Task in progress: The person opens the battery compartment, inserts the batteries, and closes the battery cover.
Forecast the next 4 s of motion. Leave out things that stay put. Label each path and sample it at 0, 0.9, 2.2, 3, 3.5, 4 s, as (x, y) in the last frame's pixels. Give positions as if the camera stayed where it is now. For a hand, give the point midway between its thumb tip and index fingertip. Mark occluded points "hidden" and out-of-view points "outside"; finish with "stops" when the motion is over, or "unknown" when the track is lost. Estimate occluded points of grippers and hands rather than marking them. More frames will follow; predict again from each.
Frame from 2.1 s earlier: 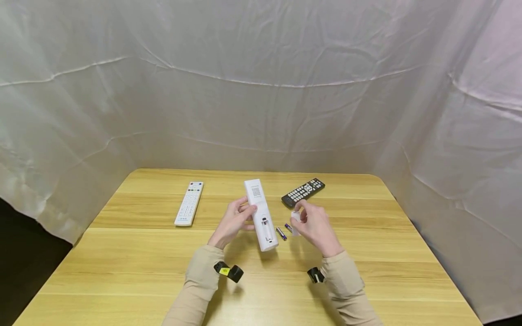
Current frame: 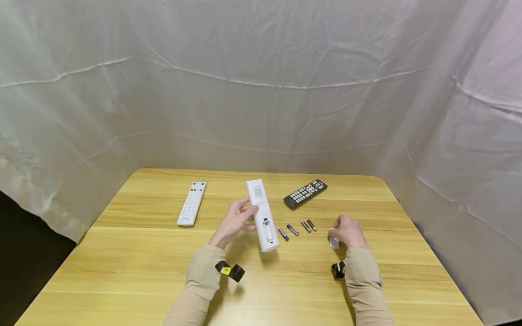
blue and silver battery: (293, 230) (293, 230) (291, 229) (290, 230) (292, 223) (290, 215)
right hand: (336, 232) (297, 223) (291, 230) (294, 233) (292, 226) (289, 216)

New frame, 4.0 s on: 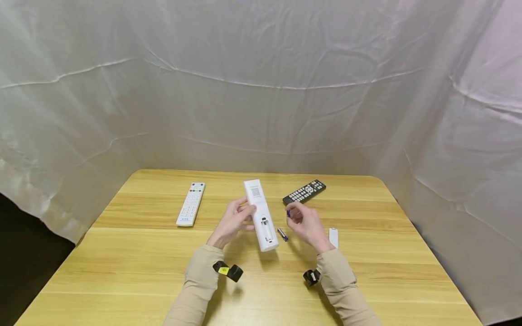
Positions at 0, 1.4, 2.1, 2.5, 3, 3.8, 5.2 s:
blue and silver battery: (289, 215) (268, 221) (264, 225) stops
right hand: (288, 216) (269, 220) (264, 225) stops

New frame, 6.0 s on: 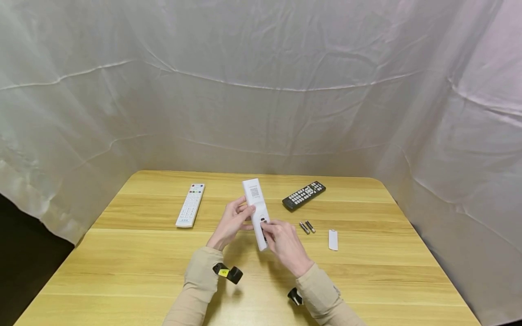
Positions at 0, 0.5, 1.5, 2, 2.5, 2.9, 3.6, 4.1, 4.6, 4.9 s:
blue and silver battery: hidden hidden hidden (281, 234) (281, 234) (281, 233) (282, 219) (282, 209) (279, 204) (275, 211)
right hand: (263, 229) (264, 228) (281, 229) (285, 238) (284, 240) (286, 237) (283, 220) (278, 215) (282, 208) (280, 215)

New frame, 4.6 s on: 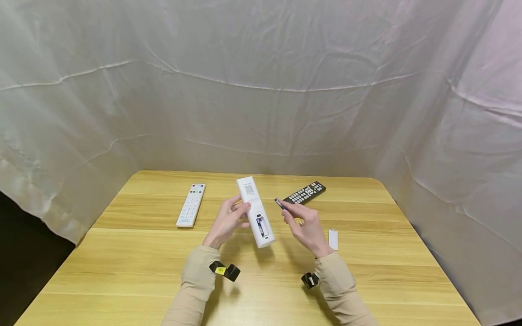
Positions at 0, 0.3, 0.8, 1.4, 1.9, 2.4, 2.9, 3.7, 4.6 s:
blue and silver battery: (280, 204) (276, 210) (265, 221) (265, 226) (263, 226) (265, 227) stops
right hand: (283, 208) (281, 215) (270, 226) (266, 230) (267, 235) (270, 237) stops

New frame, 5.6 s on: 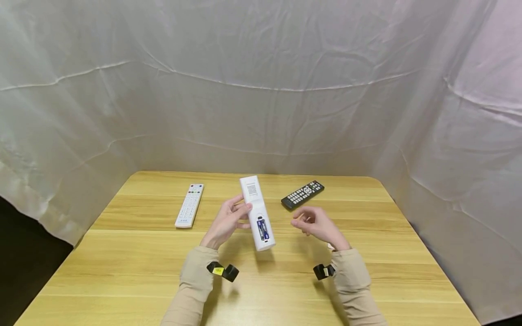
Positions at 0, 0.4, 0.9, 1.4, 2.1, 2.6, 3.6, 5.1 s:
white battery cover: (330, 245) (330, 245) (330, 245) (330, 245) (331, 242) (331, 242) (330, 240) (307, 217)
right hand: (294, 222) (308, 218) (322, 218) (326, 223) (328, 227) (329, 230) (331, 233) (306, 211)

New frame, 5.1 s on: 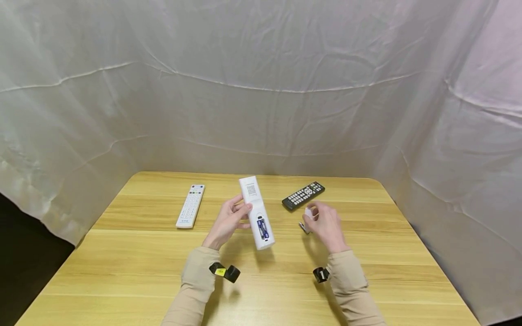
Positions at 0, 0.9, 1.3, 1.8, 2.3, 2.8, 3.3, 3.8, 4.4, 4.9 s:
white battery cover: (308, 216) (281, 216) (275, 219) (268, 221) (266, 223) (265, 224) stops
right hand: (307, 211) (279, 213) (273, 216) (267, 220) (265, 223) stops

